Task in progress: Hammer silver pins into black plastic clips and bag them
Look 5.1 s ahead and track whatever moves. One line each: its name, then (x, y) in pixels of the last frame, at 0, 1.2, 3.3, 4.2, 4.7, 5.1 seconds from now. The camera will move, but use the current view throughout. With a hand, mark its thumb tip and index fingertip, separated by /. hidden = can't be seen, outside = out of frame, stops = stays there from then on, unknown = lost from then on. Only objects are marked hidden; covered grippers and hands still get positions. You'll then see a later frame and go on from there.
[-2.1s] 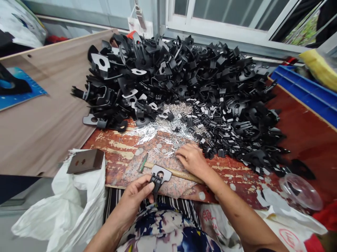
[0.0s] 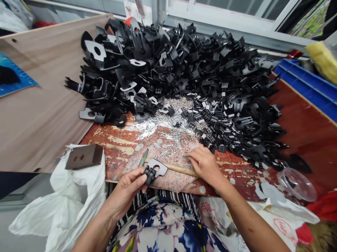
black plastic clip: (154, 171) (157, 170) (164, 173) (151, 170) stops
left hand: (148, 175)/(151, 177) (156, 176)/(152, 184) unknown
right hand: (189, 156)/(186, 158) (186, 151)/(183, 153) (166, 186)/(158, 178) (180, 152)/(178, 154) (173, 163)/(164, 166) (155, 173)/(146, 177)

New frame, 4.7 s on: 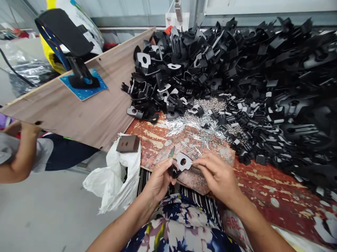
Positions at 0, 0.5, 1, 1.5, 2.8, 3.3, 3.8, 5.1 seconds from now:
wooden-handled hammer: (195, 164) (195, 164) (195, 164) (193, 166) (196, 169) (199, 182) stops
black plastic clip: (181, 165) (179, 164) (177, 164) (161, 183) (120, 173) hidden hidden hidden
black plastic clip: (196, 111) (196, 111) (196, 111) (196, 111) (196, 111) (196, 111) (185, 132) (200, 170)
left hand: (174, 160)/(177, 167) (174, 161)/(176, 166) (173, 165)/(173, 171) (156, 177)/(158, 172) (120, 167)/(120, 171) unknown
right hand: (203, 163)/(195, 164) (185, 169)/(177, 170) (178, 178)/(171, 179) (194, 172)/(195, 168) (204, 177)/(195, 165) (203, 133)/(201, 131) (192, 143)/(185, 135) (212, 170)/(203, 165)

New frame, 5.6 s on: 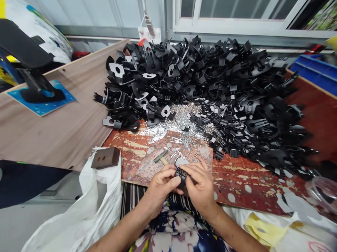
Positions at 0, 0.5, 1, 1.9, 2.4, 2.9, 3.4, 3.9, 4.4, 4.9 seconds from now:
wooden-handled hammer: (167, 165) (167, 165) (167, 165) (167, 165) (167, 165) (167, 165) (167, 165) (178, 177) (183, 176) (178, 166)
black plastic clip: (181, 174) (174, 172) (178, 173) (167, 171) (166, 170) (168, 169) (166, 169) (142, 196) (150, 187) (148, 199)
left hand: (182, 179)/(184, 181) (174, 176)/(174, 181) (179, 182)/(178, 187) (163, 172)/(161, 180) (161, 165)/(165, 173) (162, 167)/(166, 172) (163, 171)/(165, 177) (137, 181)/(143, 182) (143, 176)/(149, 185) (145, 210)/(146, 194)
right hand: (189, 172)/(178, 168) (189, 168)/(180, 164) (193, 161)/(188, 162) (192, 159)/(187, 160) (175, 171)/(173, 175) (172, 174)/(168, 178) (172, 176)/(168, 180) (179, 180)/(181, 179) (189, 186)/(178, 173) (181, 169)/(172, 165)

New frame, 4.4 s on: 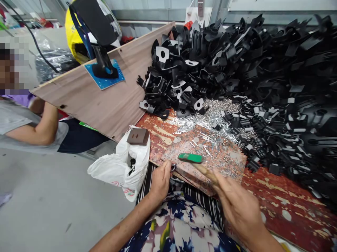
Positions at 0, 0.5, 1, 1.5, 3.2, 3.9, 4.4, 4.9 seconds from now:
wooden-handled hammer: (210, 175) (204, 164) (210, 166) stops
black plastic clip: (175, 175) (179, 186) (185, 199) (155, 169) hidden hidden hidden hidden
black plastic clip: (199, 105) (199, 105) (199, 105) (199, 105) (200, 104) (191, 159) (185, 159) (181, 158)
small black plastic latch: hidden hidden hidden hidden hidden hidden (249, 147) (245, 166)
left hand: (170, 163)/(173, 172) (175, 195)/(176, 181) (183, 204)/(188, 195) (148, 172)/(149, 160) (156, 176)/(161, 165) (191, 170)/(191, 169) (184, 164)/(180, 168) (182, 161)/(178, 159)
right hand: (218, 188)/(209, 171) (212, 168)/(202, 161) (191, 188)/(190, 191) (199, 177)/(191, 178) (214, 112)/(207, 111) (250, 152)/(244, 147) (257, 146)/(250, 143) (257, 165)/(244, 158)

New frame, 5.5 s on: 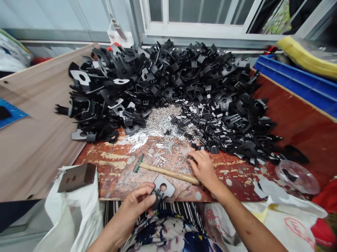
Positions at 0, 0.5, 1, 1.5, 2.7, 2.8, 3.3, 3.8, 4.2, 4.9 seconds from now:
black plastic clip: (162, 190) (157, 179) (145, 178) (142, 179) (132, 186) (120, 183) (106, 198) (106, 203) (115, 200) (98, 207)
small black plastic latch: (190, 158) (178, 165) (165, 178) (160, 182) hidden hidden hidden hidden hidden hidden
left hand: (157, 195)/(156, 201) (166, 183)/(167, 187) (163, 183)/(167, 185) (160, 185)/(162, 187) (157, 200)/(150, 204) (150, 192)/(142, 201) (150, 184)/(148, 196) (151, 201)/(150, 201) (154, 201)/(152, 207) (147, 204)/(148, 204)
right hand: (190, 159)/(186, 156) (179, 165)/(176, 164) (170, 174)/(161, 172) (166, 185)/(157, 178) (159, 198)/(158, 188) (160, 176)/(156, 176) (153, 190)/(134, 182) (156, 194)/(146, 182) (152, 201)/(146, 187) (146, 205)/(141, 189)

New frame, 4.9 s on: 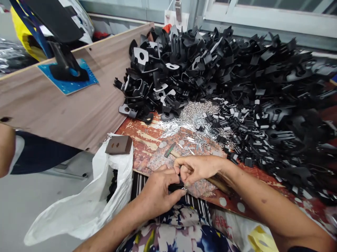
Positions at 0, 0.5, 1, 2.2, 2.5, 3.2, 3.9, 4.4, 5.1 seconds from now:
wooden-handled hammer: (197, 172) (197, 172) (197, 172) (191, 166) (194, 168) (191, 175) (191, 170) (198, 178) (198, 178)
black plastic clip: (176, 184) (177, 172) (171, 166) (153, 190) (158, 179) (151, 185) (93, 181) hidden hidden
black plastic clip: hidden hidden hidden hidden hidden hidden hidden (173, 108) (185, 144)
left hand: (183, 191)/(184, 192) (175, 176)/(169, 184) (160, 160)/(165, 169) (147, 184)/(152, 177) (157, 171)/(161, 175) (145, 172)/(150, 170) (91, 182)/(95, 177) unknown
right hand: (185, 193)/(178, 176) (187, 135)/(183, 134) (186, 154)/(184, 156) (189, 175)/(189, 171) (203, 177)/(203, 174) (205, 184)/(196, 172) (198, 177)/(194, 174) (178, 99)/(178, 105) (203, 150)/(195, 150)

